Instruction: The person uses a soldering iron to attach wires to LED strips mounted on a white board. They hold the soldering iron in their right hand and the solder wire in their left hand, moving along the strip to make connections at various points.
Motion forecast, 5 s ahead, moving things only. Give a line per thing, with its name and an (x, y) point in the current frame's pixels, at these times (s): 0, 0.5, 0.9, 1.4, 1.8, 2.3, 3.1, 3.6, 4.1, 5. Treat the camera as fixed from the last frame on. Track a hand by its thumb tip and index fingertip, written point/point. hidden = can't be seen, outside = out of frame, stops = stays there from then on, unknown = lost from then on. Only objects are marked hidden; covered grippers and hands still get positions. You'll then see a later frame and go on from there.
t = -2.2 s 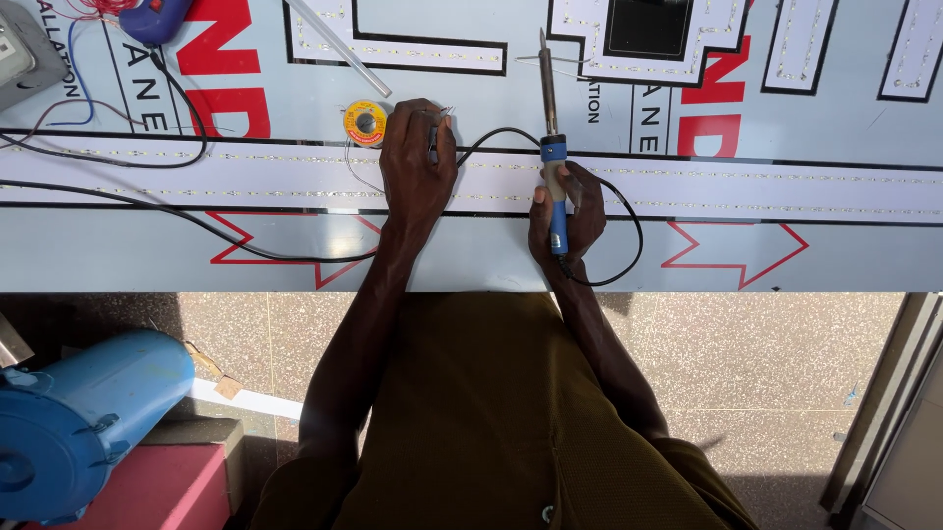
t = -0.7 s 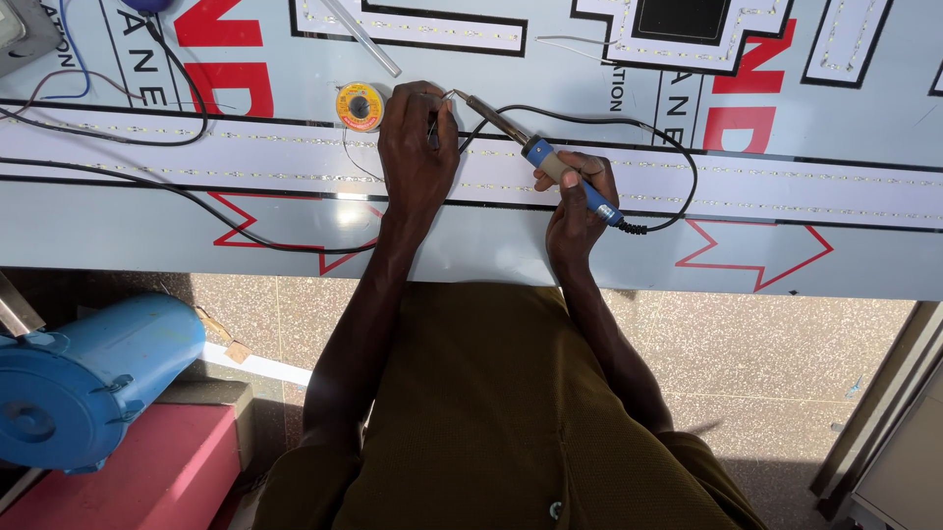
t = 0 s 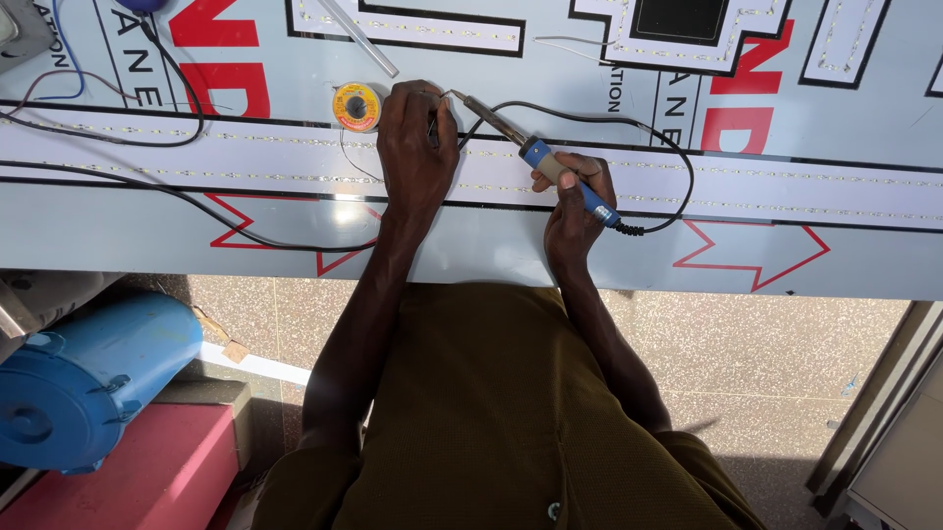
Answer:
blue-handled soldering iron: (536, 153) (536, 151) (538, 151) (540, 151) (556, 150) (646, 120) (690, 133) (739, 167) (480, 208) (489, 209)
solder wire from yellow spool: (352, 163) (353, 162) (352, 161) (353, 162) (346, 164) (302, 141) (262, 30) (172, 129) (219, 136) (241, 134)
short red and black wire: (443, 94) (445, 95) (445, 94) (445, 94) (392, 108) stops
left hand: (439, 99)/(440, 108) (441, 99)/(443, 110) (440, 97)/(441, 106) (440, 98)/(442, 107) (444, 134)/(439, 140) (274, 142)/(282, 144) (247, 35)/(267, 42) (193, 133)/(193, 142) (318, 154)/(308, 160) (345, 157)/(343, 162)
right hand: (568, 174)/(556, 164) (568, 173)/(558, 162) (570, 172)/(560, 161) (573, 173)/(562, 163) (602, 176)/(581, 156) (696, 169)/(675, 129) (691, 204)/(728, 151) (751, 234)/(737, 183) (495, 220)/(504, 216) (513, 217)/(513, 211)

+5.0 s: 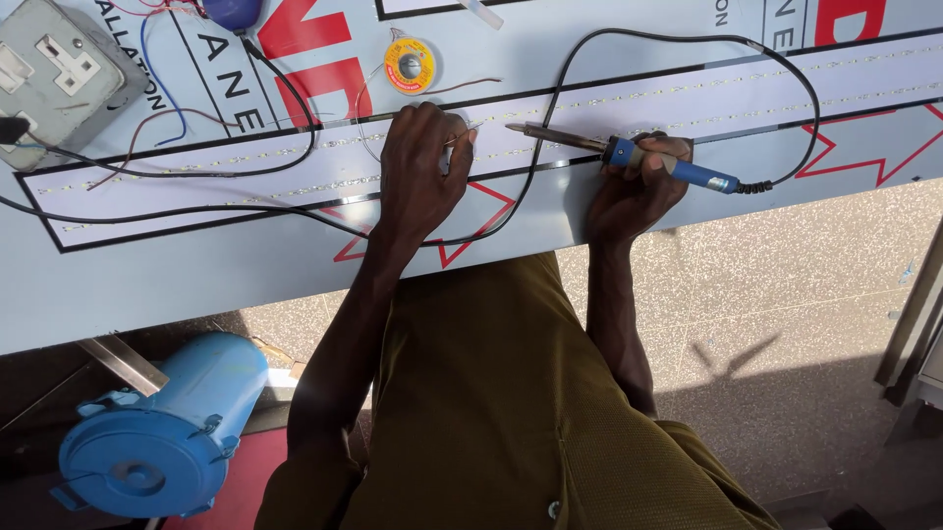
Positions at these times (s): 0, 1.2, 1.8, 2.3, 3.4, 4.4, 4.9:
blue-handled soldering iron: (622, 153) hidden (655, 128) (649, 112) (625, 135) stops
solder wire from yellow spool: (362, 132) (366, 123) (377, 112) (362, 112) (364, 114) (368, 140) (367, 139)
left hand: (470, 132)/(465, 139) (461, 121)/(456, 130) (433, 130)/(437, 130) (440, 132)/(432, 130) (443, 131)/(435, 129) (451, 137)/(442, 138) (451, 140)/(443, 140)

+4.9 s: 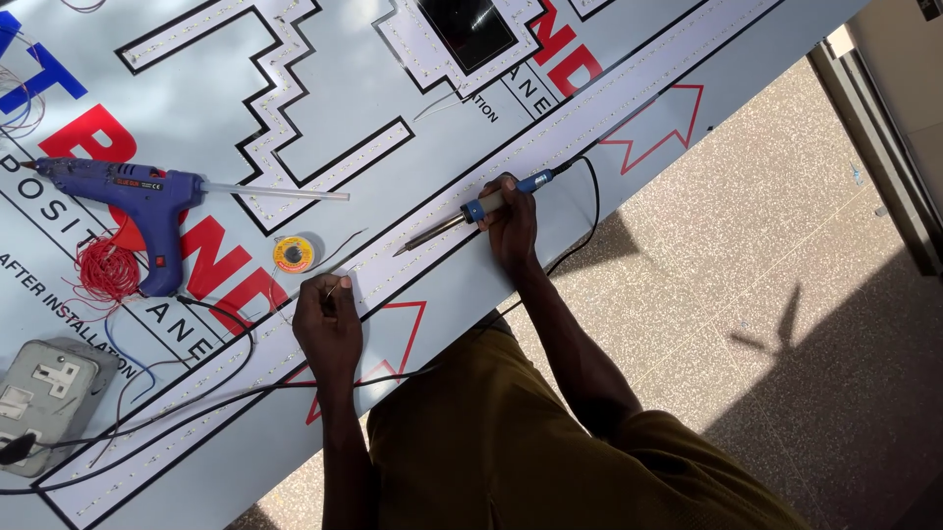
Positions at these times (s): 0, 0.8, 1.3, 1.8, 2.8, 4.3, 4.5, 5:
blue-handled soldering iron: (473, 212) (471, 212) (472, 213) (472, 213) (470, 213) (483, 218) (534, 199) (533, 174)
solder wire from yellow spool: (280, 311) (280, 311) (278, 309) (279, 308) (278, 305) (282, 308) (306, 304) (360, 278)
left hand: (343, 280)/(339, 283) (346, 282)/(342, 284) (348, 282)/(342, 284) (347, 281)/(343, 284) (346, 286)/(344, 285) (352, 275)/(355, 278) (385, 259)/(387, 265) (435, 211)/(437, 212)
right hand: (507, 179)/(487, 192) (505, 180)/(486, 193) (507, 180)/(487, 192) (506, 181)/(486, 194) (504, 181)/(487, 192) (516, 201)/(499, 208) (570, 187)/(554, 194) (553, 170)/(553, 165)

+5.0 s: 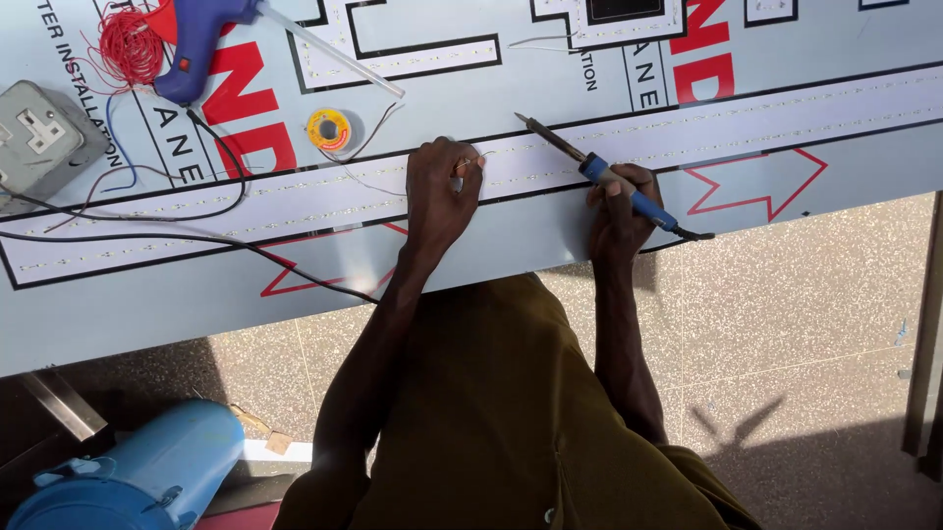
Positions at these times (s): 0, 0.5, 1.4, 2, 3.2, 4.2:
blue-handled soldering iron: (594, 168) (582, 178) (579, 176) (580, 175) (587, 150) (585, 151)
right hand: (616, 174)/(619, 169) (609, 179)/(604, 179) (607, 177)/(600, 176) (609, 177)/(600, 175) (621, 139)/(610, 143) (620, 142)/(609, 146)

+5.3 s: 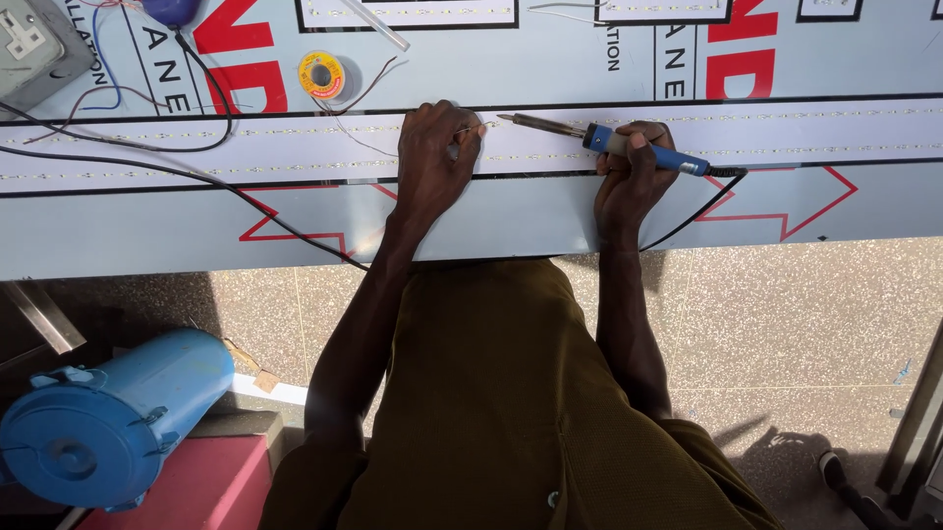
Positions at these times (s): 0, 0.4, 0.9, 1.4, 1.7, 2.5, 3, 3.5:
blue-handled soldering iron: (598, 138) (605, 133) (589, 132) (618, 143) (623, 155) (600, 156) (587, 156) (587, 157)
solder wire from yellow spool: (358, 141) (306, 129) (320, 179) (375, 113) stops
short red and black wire: (368, 88) (368, 88) (368, 88) (315, 98) (313, 61) (485, 122) stops
left hand: (481, 126)/(481, 129) (339, 115)/(339, 120) (299, 146)/(316, 141) (369, 76)/(385, 75) outside/(242, 18) (462, 128)/(485, 124) (469, 122)/(485, 125) (468, 123)/(483, 126)
right hand: (637, 134)/(626, 136) (646, 131)/(633, 134) (632, 136)/(615, 132) (662, 155)/(645, 146) (667, 164)/(648, 158) (640, 165)/(624, 160) (625, 163)/(612, 155) (625, 164)/(612, 156)

